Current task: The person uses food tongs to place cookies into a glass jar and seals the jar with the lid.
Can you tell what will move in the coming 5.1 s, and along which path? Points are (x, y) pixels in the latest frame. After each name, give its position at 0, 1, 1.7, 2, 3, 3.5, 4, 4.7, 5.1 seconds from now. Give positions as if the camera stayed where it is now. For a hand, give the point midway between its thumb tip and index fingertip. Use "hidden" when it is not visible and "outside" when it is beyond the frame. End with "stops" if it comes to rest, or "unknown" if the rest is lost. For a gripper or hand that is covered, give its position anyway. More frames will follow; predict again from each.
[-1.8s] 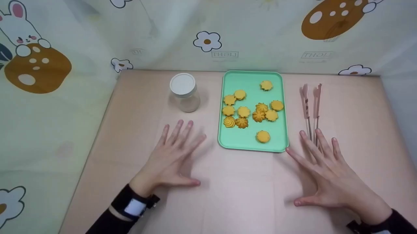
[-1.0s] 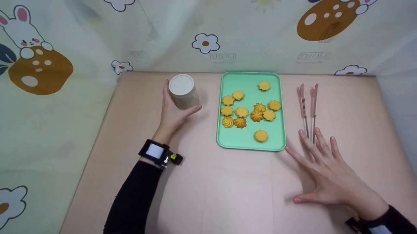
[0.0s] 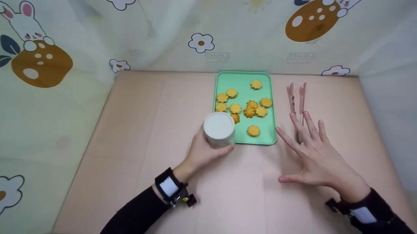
clear glass jar: (220, 135) (242, 152) stops
white jar lid: (219, 125) (244, 147) (245, 149) stops
left hand: (224, 133) (243, 151) (244, 153) (245, 156) stops
right hand: (276, 157) (233, 150) (232, 151) (234, 157) (234, 154) (234, 157) (233, 161) (233, 148) (236, 151)

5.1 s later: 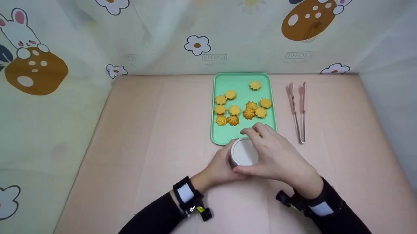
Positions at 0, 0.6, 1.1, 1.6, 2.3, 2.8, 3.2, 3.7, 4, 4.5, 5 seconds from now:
white jar lid: (246, 153) (245, 155) (246, 153) (246, 154) (245, 156) (273, 121) (310, 103) (318, 106) (319, 106) stops
right hand: (235, 153) (237, 160) (231, 155) (233, 158) (237, 163) (264, 123) (303, 101) (313, 104) (311, 103) (298, 107) (298, 112)

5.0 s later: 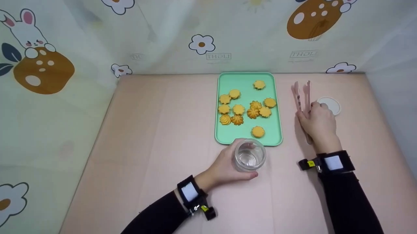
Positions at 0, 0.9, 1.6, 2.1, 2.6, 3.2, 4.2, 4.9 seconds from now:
pink food tongs: (304, 111) (296, 101) (296, 115) (296, 117) (295, 119) (294, 119) (294, 122) (295, 147)
flower-shaped cookie: (265, 112) (265, 112) (265, 112) (265, 112) (265, 112) (265, 112) (255, 116) (248, 147)
right hand: (302, 112) (294, 105) (289, 119) (289, 120) (287, 122) (286, 122) (289, 127) (287, 154)

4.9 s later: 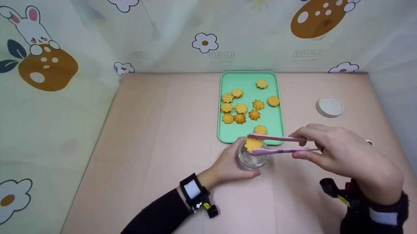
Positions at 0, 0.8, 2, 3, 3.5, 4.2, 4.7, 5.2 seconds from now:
pink food tongs: (300, 144) (299, 151) (298, 151) (304, 108) (301, 110) stops
flower-shaped cookie: (253, 144) (252, 150) (250, 157) stops
right hand: (291, 153) (287, 157) (286, 156) (297, 110) (293, 112) (290, 114) stops

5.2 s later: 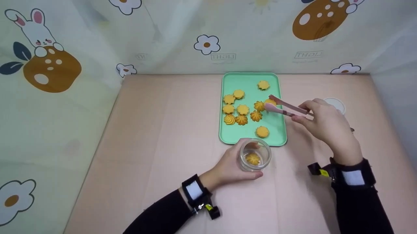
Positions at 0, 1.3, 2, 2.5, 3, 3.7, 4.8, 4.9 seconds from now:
pink food tongs: (302, 114) (305, 145) (304, 152) (304, 151) (305, 120) (285, 110) stops
round scalloped cookie: (270, 104) (259, 144) (257, 152) (255, 161) stops
right hand: (293, 118) (296, 152) (293, 160) (293, 157) (293, 123) (279, 111) stops

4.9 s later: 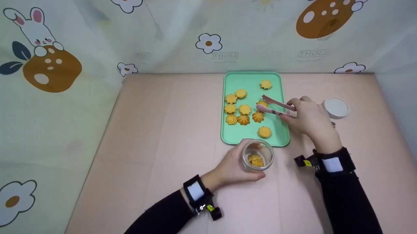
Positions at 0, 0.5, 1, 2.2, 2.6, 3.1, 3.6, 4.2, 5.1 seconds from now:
pink food tongs: (290, 112) (290, 112) (289, 112) (295, 109) (300, 111) (316, 140) (313, 148) (311, 152) (310, 150)
ridged swirl cookie: (262, 105) (262, 105) (260, 104) (261, 100) (257, 102) (261, 139) (259, 152) (258, 157) (256, 159)
right hand: (282, 114) (282, 115) (281, 116) (285, 112) (290, 115) (306, 145) (302, 155) (300, 159) (300, 154)

